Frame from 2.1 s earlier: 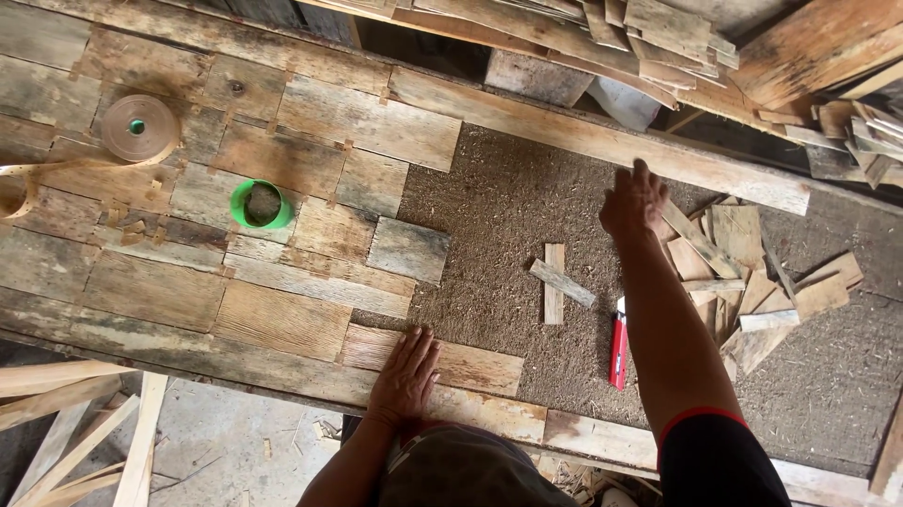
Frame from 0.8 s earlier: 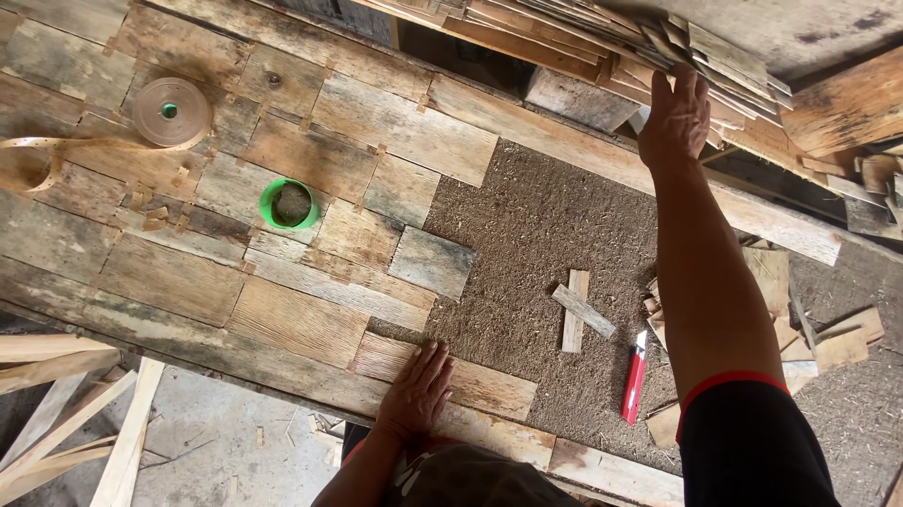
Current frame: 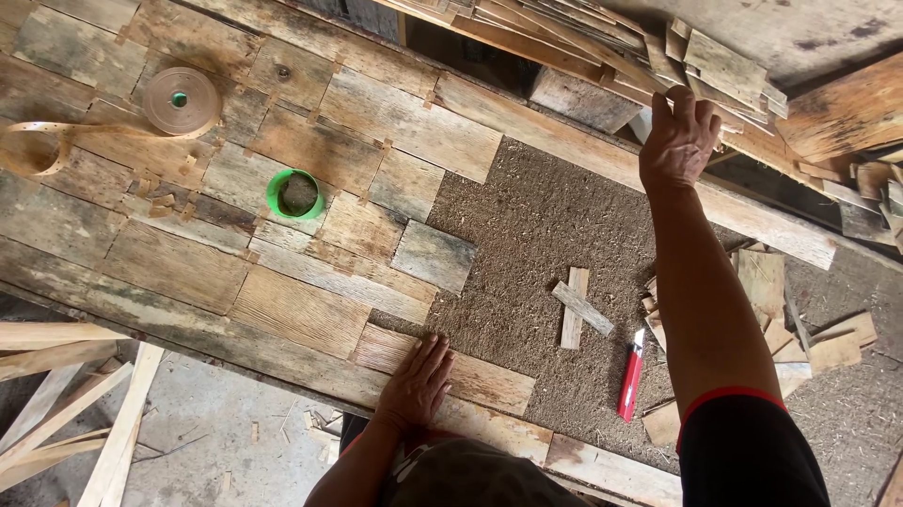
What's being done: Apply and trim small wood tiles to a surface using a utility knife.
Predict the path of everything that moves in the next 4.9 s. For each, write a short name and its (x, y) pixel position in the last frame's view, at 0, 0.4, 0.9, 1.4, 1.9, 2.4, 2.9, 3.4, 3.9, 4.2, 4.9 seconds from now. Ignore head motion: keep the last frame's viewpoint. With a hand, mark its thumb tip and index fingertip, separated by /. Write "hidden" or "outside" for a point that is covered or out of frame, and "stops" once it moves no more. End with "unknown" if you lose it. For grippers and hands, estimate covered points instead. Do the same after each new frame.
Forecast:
long light wood plank: (607, 59) (604, 67) (639, 112) (584, 208) (511, 322) (394, 332) (385, 337) (341, 325) (366, 322) (464, 333) (552, 348)
red utility knife: (632, 376) (632, 376) (632, 376) (632, 376) (632, 376) (632, 376) (632, 376) (672, 389) (704, 409) (685, 409) (685, 409)
small grey wood strip: (583, 308) (583, 308) (583, 308) (583, 308) (583, 308) (583, 308) (589, 312) (637, 341) (668, 376) stops
small tan wood strip: (574, 308) (574, 308) (574, 308) (574, 308) (574, 308) (574, 308) (594, 303) (635, 330) (655, 350) stops
left hand: (450, 384)/(450, 350) (450, 387)/(450, 351) (452, 388)/(451, 351) (457, 395)/(457, 362) (470, 388)/(459, 356) (382, 342)/(386, 350) (367, 351)/(371, 351) (329, 339)/(333, 337) (348, 338)/(351, 341) (447, 345)/(448, 349) (401, 354)/(406, 355)
right hand: (663, 102)/(661, 100) (691, 105)/(678, 121) (658, 196)/(655, 179) (620, 293)/(614, 280) (564, 360)/(549, 348) (524, 354)/(545, 319) (587, 319)/(601, 313) (628, 348)/(643, 353) (651, 374)/(660, 369) (555, 382)/(562, 366) (623, 399)/(625, 402)

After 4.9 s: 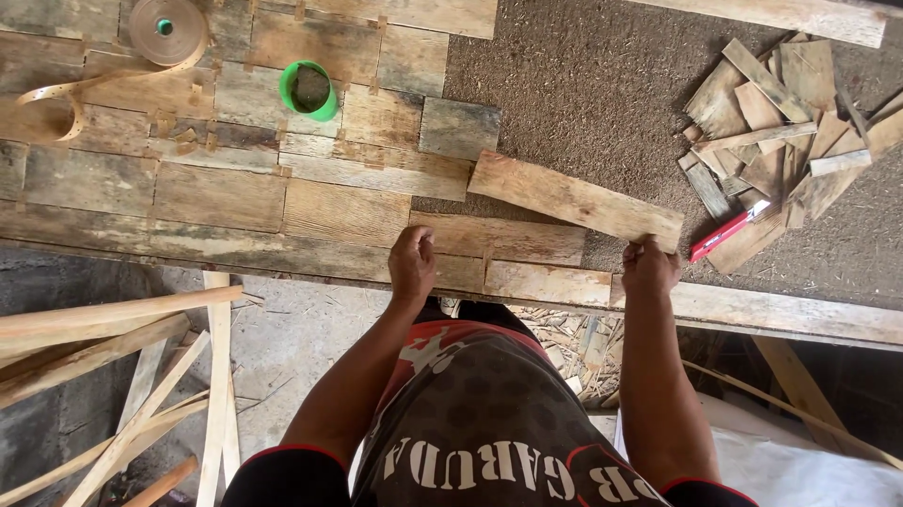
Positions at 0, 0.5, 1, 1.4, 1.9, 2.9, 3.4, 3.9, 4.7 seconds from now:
long light wood plank: (576, 201) (511, 223) (500, 237) (502, 231) (505, 215) (556, 160) (547, 114) (547, 105) (555, 101)
red utility knife: (727, 231) (727, 231) (727, 231) (727, 231) (727, 231) (727, 231) (711, 227) (707, 236) (589, 214)
left hand: (427, 234)/(432, 234) (416, 223)/(414, 217) (399, 242)/(394, 235) (399, 237)/(394, 230) (395, 222)/(394, 210) (506, 256)/(506, 239) (531, 198)/(519, 184) (534, 191)/(523, 178) (530, 201)/(556, 196)
right hand: (653, 232)/(655, 236) (589, 240)/(606, 236) (586, 253)/(596, 252) (591, 248)/(591, 250) (596, 234)/(597, 237) (635, 211)/(649, 198) (679, 239)/(707, 236) (694, 254)/(714, 248) (589, 223)/(590, 200)

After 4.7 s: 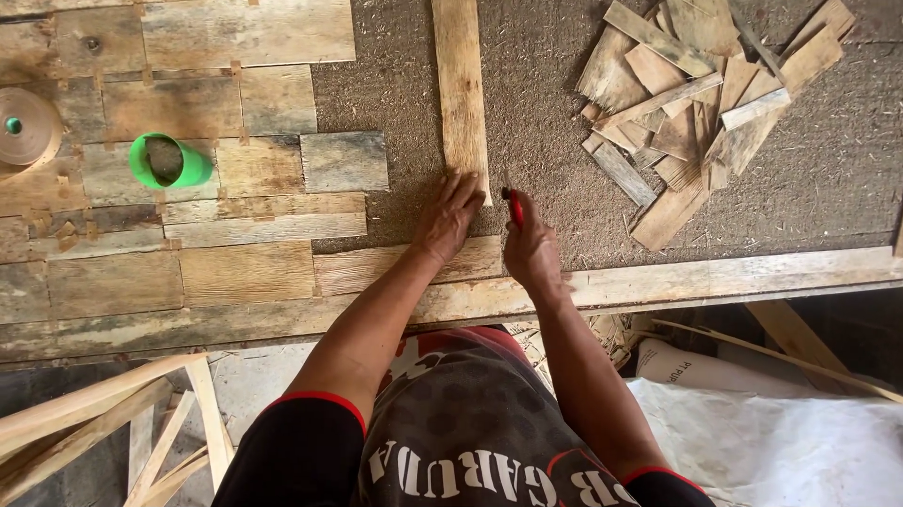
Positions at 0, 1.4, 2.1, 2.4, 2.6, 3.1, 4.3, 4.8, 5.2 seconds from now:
long light wood plank: (461, 96) (465, 105) (468, 89) (467, 91) (464, 92) (463, 93) (483, 203) (449, 197) (430, 219)
red utility knife: (515, 208) (493, 209) (498, 219) (529, 215) (565, 210) (578, 214) (598, 204) (559, 212) (546, 216)
left hand: (461, 203)/(487, 192) (456, 202)/(491, 178) (457, 204)/(489, 185) (462, 200)/(495, 190) (466, 187)/(479, 182) (469, 177)/(446, 150) (403, 194)/(396, 191) (278, 215)/(277, 219) (341, 283)/(334, 272)
right hand: (521, 217)/(518, 192) (507, 234)/(502, 198) (518, 247)/(511, 215) (538, 238)/(530, 195) (563, 248)/(558, 199) (570, 258)/(571, 203) (596, 193)/(585, 195) (555, 206)/(548, 207) (542, 210)/(538, 210)

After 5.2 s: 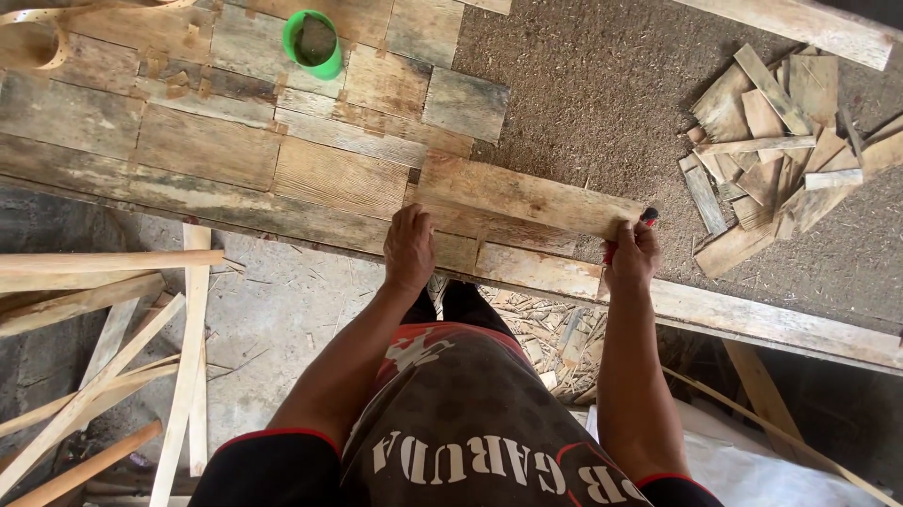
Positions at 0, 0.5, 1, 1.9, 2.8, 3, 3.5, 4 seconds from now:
long light wood plank: (529, 196) (523, 207) (516, 213) (512, 209) stops
left hand: (430, 230)/(427, 217) (413, 206)/(409, 197) (409, 211)/(407, 205) (411, 202)/(404, 202) stops
right hand: (628, 220)/(624, 218) (619, 228)/(615, 229) (605, 233)/(613, 230) (598, 231)/(610, 228) (594, 232)/(607, 231) (595, 230)/(607, 229) (596, 230)/(609, 229) (606, 230)/(612, 224)

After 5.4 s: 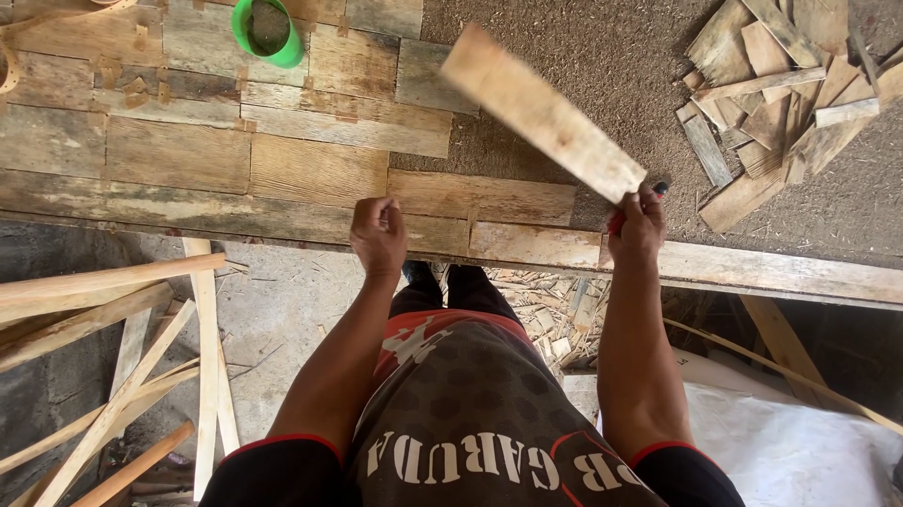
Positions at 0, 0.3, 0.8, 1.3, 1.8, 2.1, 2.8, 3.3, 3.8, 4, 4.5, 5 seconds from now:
long light wood plank: (543, 115) (614, 71) (614, 71) (614, 71) (614, 71) (614, 71) (601, 55) (594, 56) (526, 130) (499, 174) (488, 183) (486, 184)
red utility knife: (652, 196) (704, 188) (607, 161) (608, 159) (611, 155) (613, 153) (666, 106) (671, 104) (630, 135) (591, 156) (573, 163) (571, 162)
left hand: (389, 199)/(393, 204) (420, 231)/(411, 210) (422, 231)/(409, 202) (423, 229)/(412, 198) (476, 240)/(473, 201) (478, 240)/(475, 202) (469, 239)/(465, 199) (456, 235)/(459, 200) (457, 237)/(457, 203) (465, 240)/(454, 202) (469, 238)/(455, 199) (464, 230)/(452, 200)
right hand: (632, 191)/(636, 181) (655, 178)/(667, 169) (579, 185)/(580, 184) (575, 185)/(581, 184) (575, 185)/(582, 181) (590, 177)/(586, 178) (607, 156)/(655, 107) (610, 163)/(650, 114) (605, 201)/(615, 146) (588, 216)/(585, 165) (573, 223)/(569, 172) (571, 219)/(568, 170)

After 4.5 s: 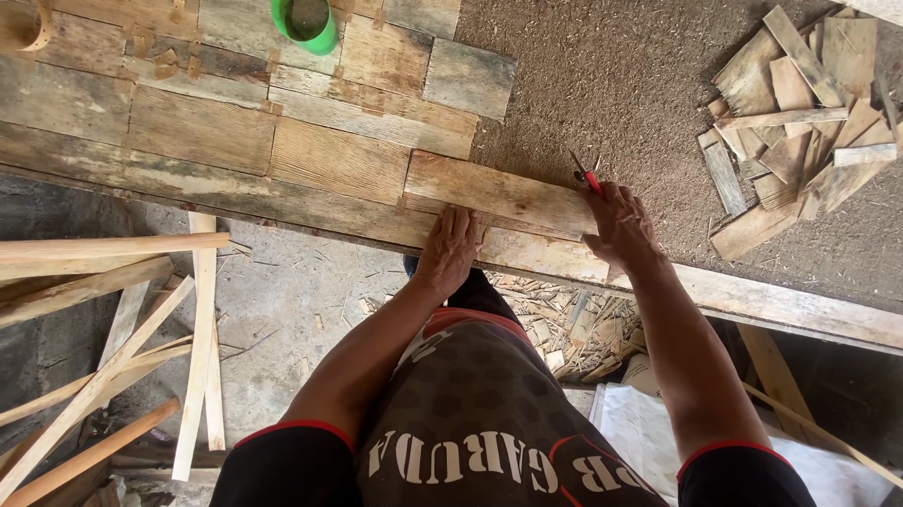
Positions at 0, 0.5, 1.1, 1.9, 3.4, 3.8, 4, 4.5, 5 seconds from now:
red utility knife: (590, 180) (587, 179) (586, 179) (587, 176) (658, 202) stops
right hand: (583, 240)/(585, 189) (583, 235)/(584, 187) (581, 237)/(581, 187) (582, 234)/(583, 185) (614, 215)/(614, 217) stops

